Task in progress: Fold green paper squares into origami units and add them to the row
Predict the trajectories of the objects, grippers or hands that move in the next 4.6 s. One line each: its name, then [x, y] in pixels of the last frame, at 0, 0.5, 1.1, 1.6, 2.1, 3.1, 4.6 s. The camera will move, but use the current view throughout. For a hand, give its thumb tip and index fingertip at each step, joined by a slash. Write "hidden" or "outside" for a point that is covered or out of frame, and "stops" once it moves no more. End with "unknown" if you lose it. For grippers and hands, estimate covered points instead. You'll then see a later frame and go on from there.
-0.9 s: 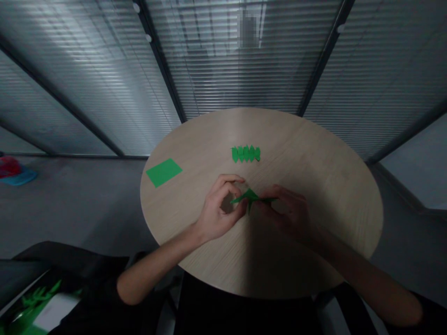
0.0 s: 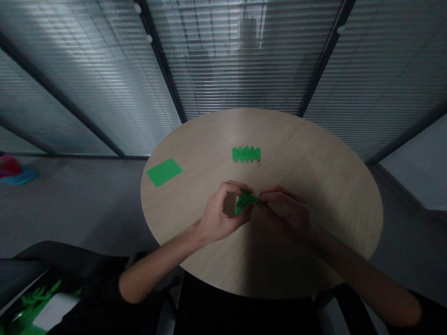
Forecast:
green paper origami star unit: [247, 200] [244, 204] [241, 205] [239, 201] [237, 196] [237, 200] [237, 201]
left hand: [250, 209]/[244, 198] [253, 207]/[253, 204] [254, 207]/[249, 205] [253, 203]/[246, 202] [249, 199]/[247, 198] [252, 201]/[246, 202] [250, 201]/[245, 202]

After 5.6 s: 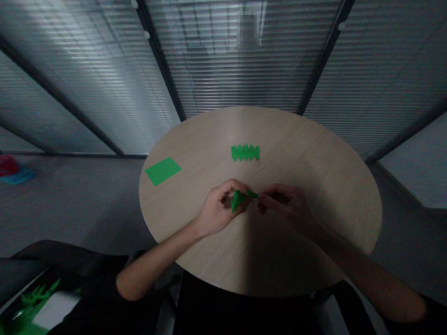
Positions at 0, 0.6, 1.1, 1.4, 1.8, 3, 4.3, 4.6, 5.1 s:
green paper origami star unit: [240, 198] [240, 201] [241, 203] [245, 195] [248, 193] [252, 197] [254, 200] [256, 198] [253, 201]
left hand: [251, 203]/[247, 200] [251, 205]/[247, 202] [252, 206]/[249, 202] [250, 201]/[248, 183] [248, 200]/[249, 191] [249, 211]/[256, 204] [255, 210]/[254, 202] [250, 201]/[253, 200] [244, 200]/[243, 190]

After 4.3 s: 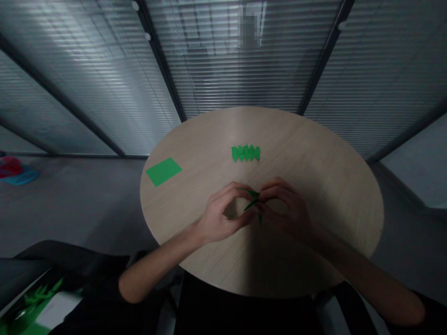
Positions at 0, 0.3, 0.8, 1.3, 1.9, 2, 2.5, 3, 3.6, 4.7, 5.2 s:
left hand: [255, 211]/[254, 203] [251, 202]/[254, 201] [245, 200]/[244, 190] [246, 197]/[246, 188] [244, 195]/[246, 191] [244, 194]/[246, 192] [244, 195]/[245, 192] [245, 195]/[246, 192] [244, 195]/[248, 196] [246, 202]/[253, 205] [245, 202]/[252, 203]

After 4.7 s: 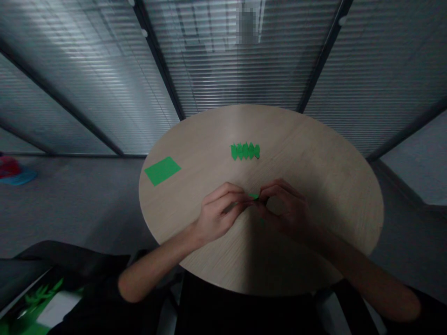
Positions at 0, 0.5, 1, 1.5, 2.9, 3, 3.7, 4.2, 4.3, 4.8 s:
left hand: [245, 200]/[252, 204] [244, 201]/[251, 202] [245, 204]/[253, 205] [245, 202]/[251, 203] [244, 199]/[250, 199] [244, 199]/[249, 198] [243, 199]/[250, 198] [244, 199]/[248, 191] [246, 201]/[249, 193] [248, 194]/[242, 196]
right hand: [259, 201]/[261, 204] [261, 206]/[260, 201] [258, 205]/[258, 208] [256, 203]/[254, 205] [256, 202]/[252, 202] [257, 202]/[253, 203] [257, 200]/[253, 200] [260, 198]/[256, 197] [259, 197]/[256, 195] [258, 195]/[260, 188]

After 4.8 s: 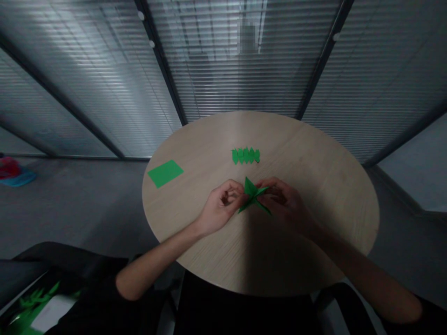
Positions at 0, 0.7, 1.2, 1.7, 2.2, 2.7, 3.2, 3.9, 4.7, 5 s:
left hand: [248, 196]/[242, 198] [248, 200]/[248, 186] [242, 200]/[249, 194] [242, 199]/[247, 196] [248, 204]/[251, 199] [242, 201]/[248, 191] [239, 192]/[242, 194] [240, 192]/[237, 193] [251, 200]/[243, 200] [246, 192]/[245, 187]
right hand: [258, 198]/[260, 191] [258, 199]/[259, 199] [260, 200]/[262, 206] [252, 210]/[254, 195] [259, 200]/[258, 199] [260, 206]/[255, 200] [263, 203]/[257, 194] [263, 204]/[253, 195] [254, 197]/[262, 194] [256, 194]/[263, 190]

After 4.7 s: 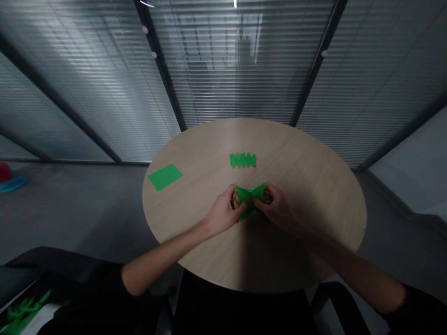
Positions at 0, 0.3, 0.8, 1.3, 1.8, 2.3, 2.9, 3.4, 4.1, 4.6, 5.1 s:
left hand: [248, 203]/[240, 202] [243, 194]/[243, 189] [248, 196]/[243, 199] [243, 192]/[245, 191] [248, 196]/[246, 195] [251, 203]/[244, 199] [252, 205]/[241, 202] [248, 204]/[241, 200] [245, 198]/[238, 193] [241, 207]/[245, 202] [239, 201]/[242, 200]
right hand: [251, 200]/[259, 197] [253, 196]/[260, 192] [255, 197]/[260, 191] [255, 208]/[258, 195] [259, 205]/[256, 203] [254, 202]/[256, 195] [252, 202]/[255, 203] [252, 202]/[256, 204] [254, 198]/[257, 201] [259, 193]/[260, 195] [260, 199]/[259, 191]

